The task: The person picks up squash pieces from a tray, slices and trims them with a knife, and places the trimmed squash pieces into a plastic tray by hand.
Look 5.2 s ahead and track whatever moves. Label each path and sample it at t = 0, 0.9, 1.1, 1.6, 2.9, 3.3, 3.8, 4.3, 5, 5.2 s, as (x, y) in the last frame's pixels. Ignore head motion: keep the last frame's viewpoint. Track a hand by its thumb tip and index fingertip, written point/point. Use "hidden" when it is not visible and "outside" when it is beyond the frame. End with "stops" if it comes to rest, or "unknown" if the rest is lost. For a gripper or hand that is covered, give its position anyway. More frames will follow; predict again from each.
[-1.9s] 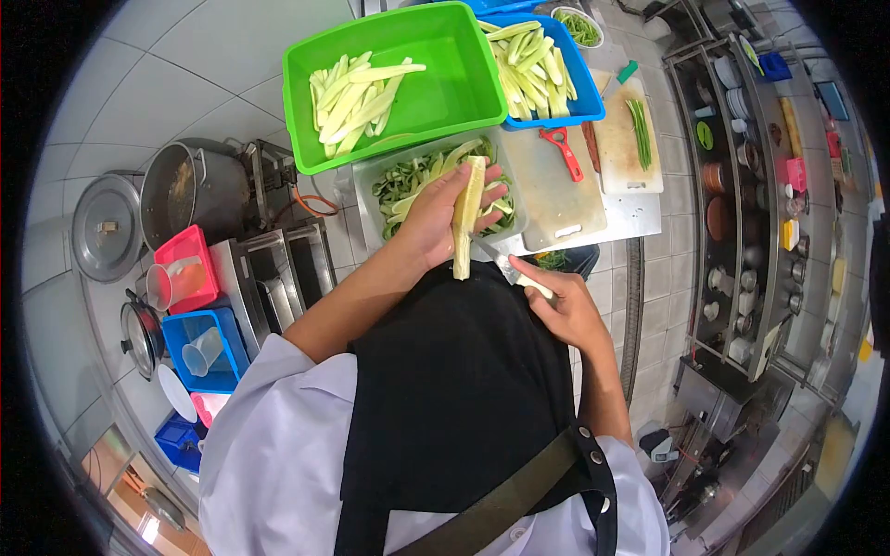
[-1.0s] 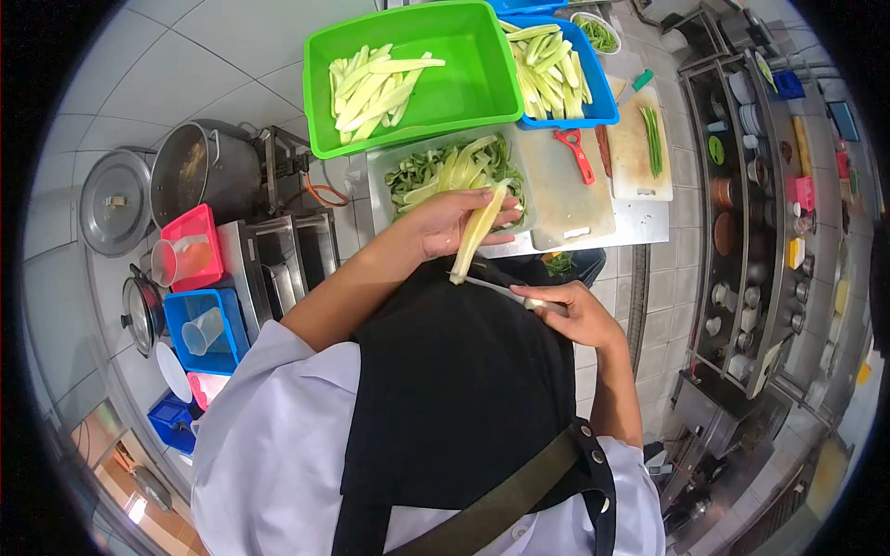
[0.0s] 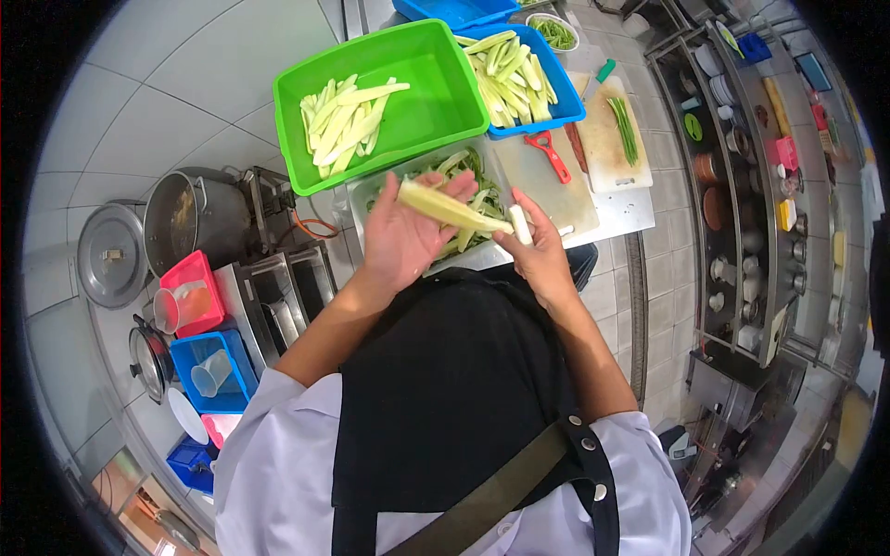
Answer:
white-handled knife: (517, 220) (496, 223) (505, 236) (504, 259) (492, 265) (487, 264) (486, 261) (484, 258) (495, 267) (497, 266)
peeled squash piece: (452, 210) (444, 229) (449, 230) (446, 230) (432, 192) (418, 187) (415, 190) (414, 184) (422, 200) (420, 210)
left hand: (397, 175)/(442, 166) (440, 200)/(469, 196) (443, 201)/(474, 196) (442, 193)/(468, 192) (422, 157)/(443, 150) (398, 156)/(415, 149) (383, 165)/(397, 158) (390, 163)/(395, 160) (426, 204)/(406, 171) (424, 200)/(414, 177)
right hand: (493, 237)/(510, 191) (518, 247)/(507, 216) (524, 256)/(513, 226) (526, 275)/(509, 247) (512, 283)/(497, 256) (506, 282)/(495, 256) (502, 279)/(492, 255) (498, 277)/(488, 254) (514, 282)/(502, 256) (518, 285)/(506, 258)

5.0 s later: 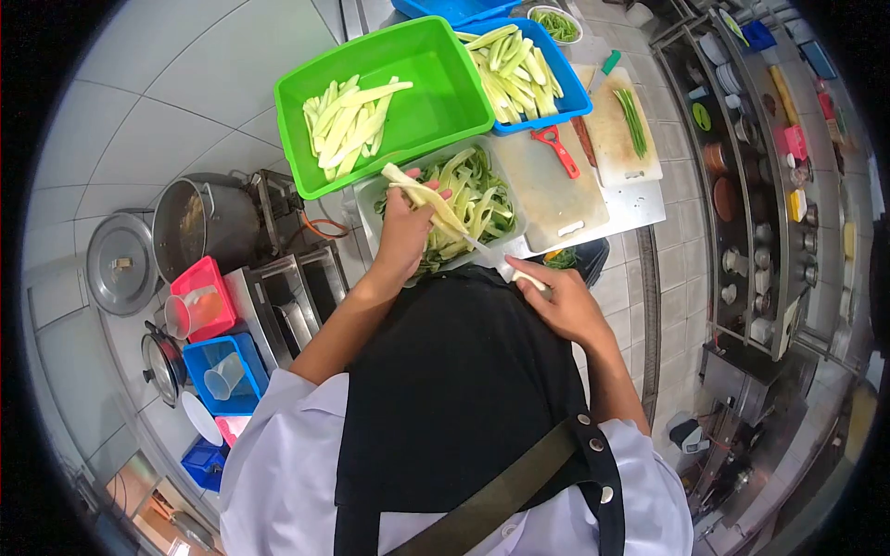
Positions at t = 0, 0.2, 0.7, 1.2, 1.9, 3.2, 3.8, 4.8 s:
white-handled knife: (503, 267) (505, 266) (509, 247) (499, 237) (493, 232) (498, 254) (508, 218) (508, 241)
left hand: (432, 204)/(411, 171) (430, 201)/(419, 177) (430, 172)/(447, 170) (439, 172)/(460, 180) (437, 160)/(458, 163) (433, 155)/(452, 157) (437, 160)/(456, 164) (441, 162)/(459, 164)
right hand: (523, 283)/(511, 256) (527, 285)/(514, 258) (525, 267)/(519, 242) (525, 246)/(514, 231) (522, 241)/(511, 226) (522, 259)/(506, 248) (531, 231)/(519, 213) (533, 255)/(521, 237)

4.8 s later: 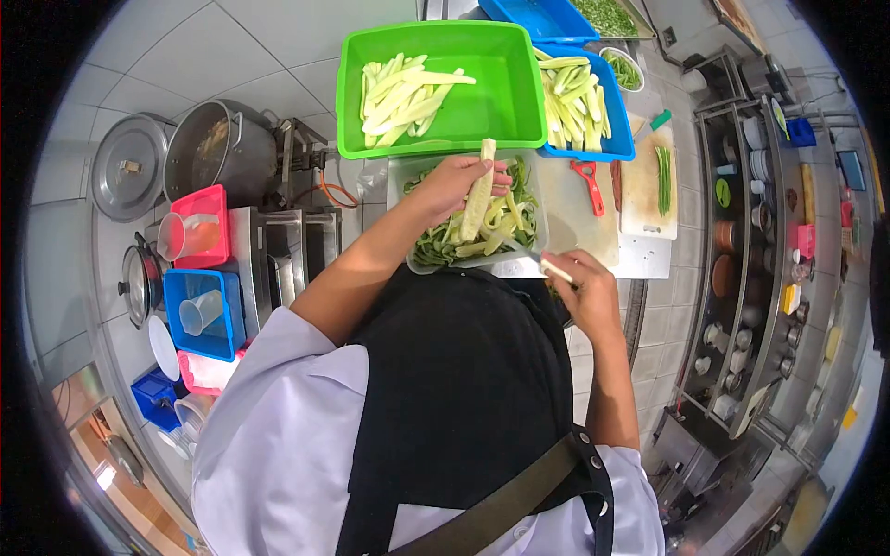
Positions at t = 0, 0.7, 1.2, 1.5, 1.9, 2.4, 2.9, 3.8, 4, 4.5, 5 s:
white-handled knife: (534, 256) (534, 258) (530, 247) (542, 285) (551, 294) (565, 318) (573, 323) (555, 226) (556, 225) (554, 239) (549, 244)
peeled squash piece: (480, 192) (479, 190) (478, 178) (470, 163) (414, 121) hidden hidden (436, 127) stops
peeled squash piece: hidden hidden hidden hidden hidden hidden (611, 87) (481, 255) stops
left hand: (491, 163)/(504, 171) (491, 161)/(504, 168) (483, 148)/(498, 153) (468, 145)/(465, 135) (422, 64)/(412, 58) (594, 104)/(599, 102) (611, 95)/(618, 93) (501, 209)/(521, 203) (503, 209)/(523, 203) stops
right hand: (553, 275)/(547, 256) (552, 278)/(547, 258) (548, 270)/(543, 251) (554, 304)/(553, 283) (558, 314)/(561, 292) (564, 340)/(573, 321) (573, 339)/(578, 327) (572, 249)/(568, 220) (576, 249)/(570, 220) (569, 261)/(565, 234) (562, 268)/(561, 241)

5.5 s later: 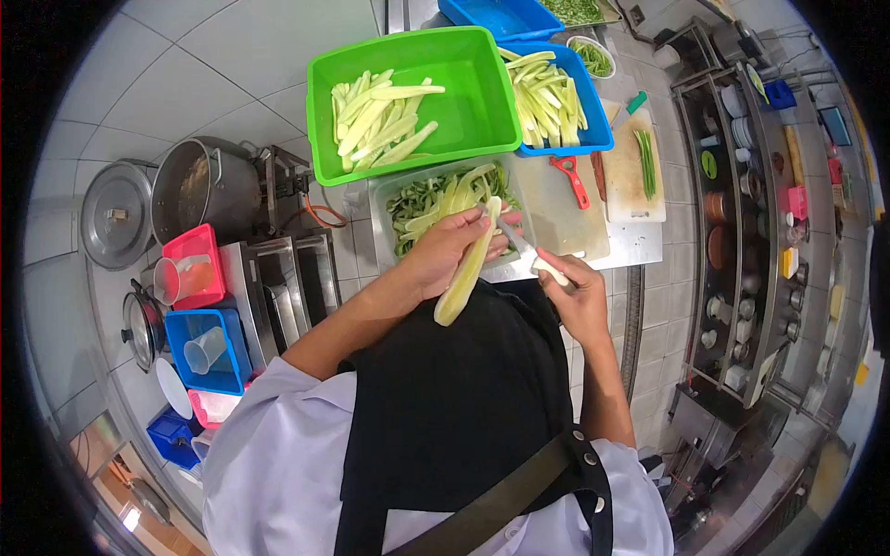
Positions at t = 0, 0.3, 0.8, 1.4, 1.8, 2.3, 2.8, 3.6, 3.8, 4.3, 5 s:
white-handled knife: (528, 253) (523, 251) (522, 254) (524, 259) (529, 259) (515, 279) (519, 281) (513, 300) (512, 300) (511, 302) (540, 288)
peeled squash piece: (470, 264) (473, 267) (472, 266) (480, 251) (483, 251) (479, 249) (486, 247) (479, 224) (478, 219) (477, 218) (434, 161)
left hand: (486, 216)/(507, 206) (492, 219)/(510, 212) (490, 216)/(510, 209) (486, 232)/(503, 225) (491, 238)/(509, 224) (487, 244)/(503, 221) (488, 268)/(503, 241) (486, 241)/(501, 214) (484, 234)/(498, 208) (482, 229)/(498, 206) (445, 187)/(443, 167)
right hand: (542, 275)/(539, 249) (537, 274)/(535, 248) (535, 276)/(533, 248) (538, 283)/(537, 255) (540, 281)/(541, 253) (532, 300)/(528, 272) (536, 303)/(531, 276) (534, 316)/(525, 290) (531, 317)/(523, 290) (530, 319)/(521, 294) (557, 308)/(552, 283)

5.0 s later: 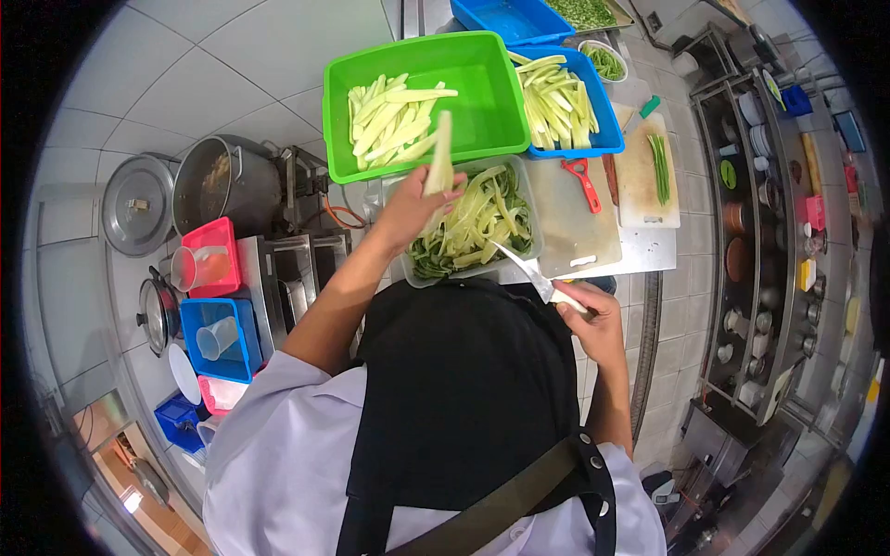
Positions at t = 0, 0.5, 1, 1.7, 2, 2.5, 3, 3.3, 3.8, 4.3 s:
white-handled knife: (542, 286) (554, 276) (576, 276) (605, 323) (606, 322) (619, 285) (592, 226) (565, 211) (568, 203) (579, 214)
peeled squash piece: (441, 160) (454, 183) (424, 102) hidden hidden hidden hidden hidden hidden hidden
peeled squash piece: hidden hidden hidden hidden (542, 122) (555, 71) (515, 234) (511, 242) (518, 244) (528, 242)
left hand: (451, 185)/(450, 166) (446, 189)/(440, 201) (435, 82)/(435, 83) (522, 133)/(535, 129) (535, 135)/(545, 130) (551, 19)/(550, 26) (521, 187)/(535, 183) (502, 191)/(519, 186) (519, 192)/(538, 191) (532, 192)/(546, 186)
right hand: (559, 307)/(554, 282) (570, 297)/(565, 272) (589, 300)/(587, 274) (607, 346)/(612, 324) (608, 345)/(613, 324) (623, 310)/(623, 288) (607, 246)/(604, 219) (581, 232)/(573, 207) (587, 222)/(579, 198) (594, 236)/(589, 209)

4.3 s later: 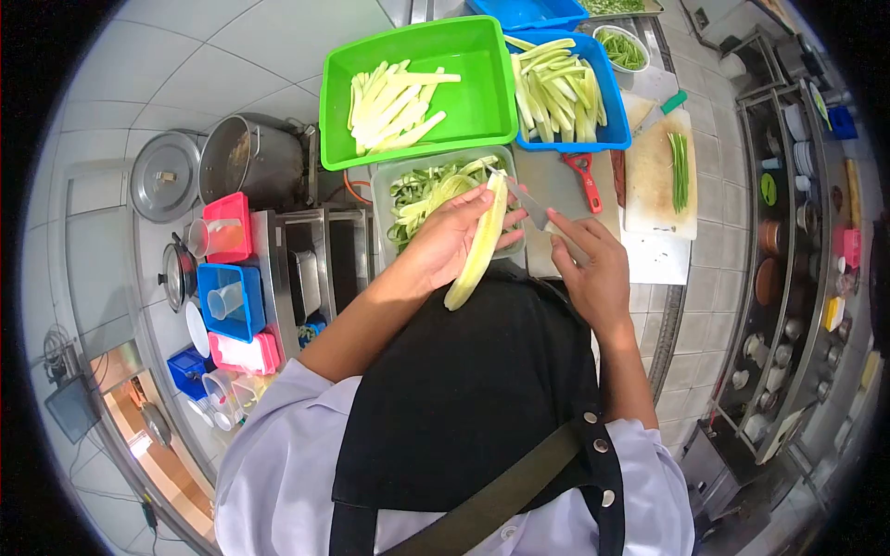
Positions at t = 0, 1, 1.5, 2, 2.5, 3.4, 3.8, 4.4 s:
white-handled knife: (540, 217) (529, 241) (528, 265) (529, 269) (544, 251) (538, 277) (532, 289) (527, 293)
left hand: (488, 190)/(512, 184) (478, 186)/(501, 179) (472, 182)/(496, 175) (477, 204)/(509, 205) (472, 192)/(518, 204) (480, 199)/(518, 205) (477, 200)/(512, 205) (481, 232)/(506, 227)
right hand: (555, 243)/(552, 213) (546, 268)/(543, 236) (548, 288)/(544, 258) (549, 292)/(542, 263) (567, 273)/(559, 243) (562, 292)/(552, 266) (555, 305)/(542, 279) (554, 309)/(539, 284)

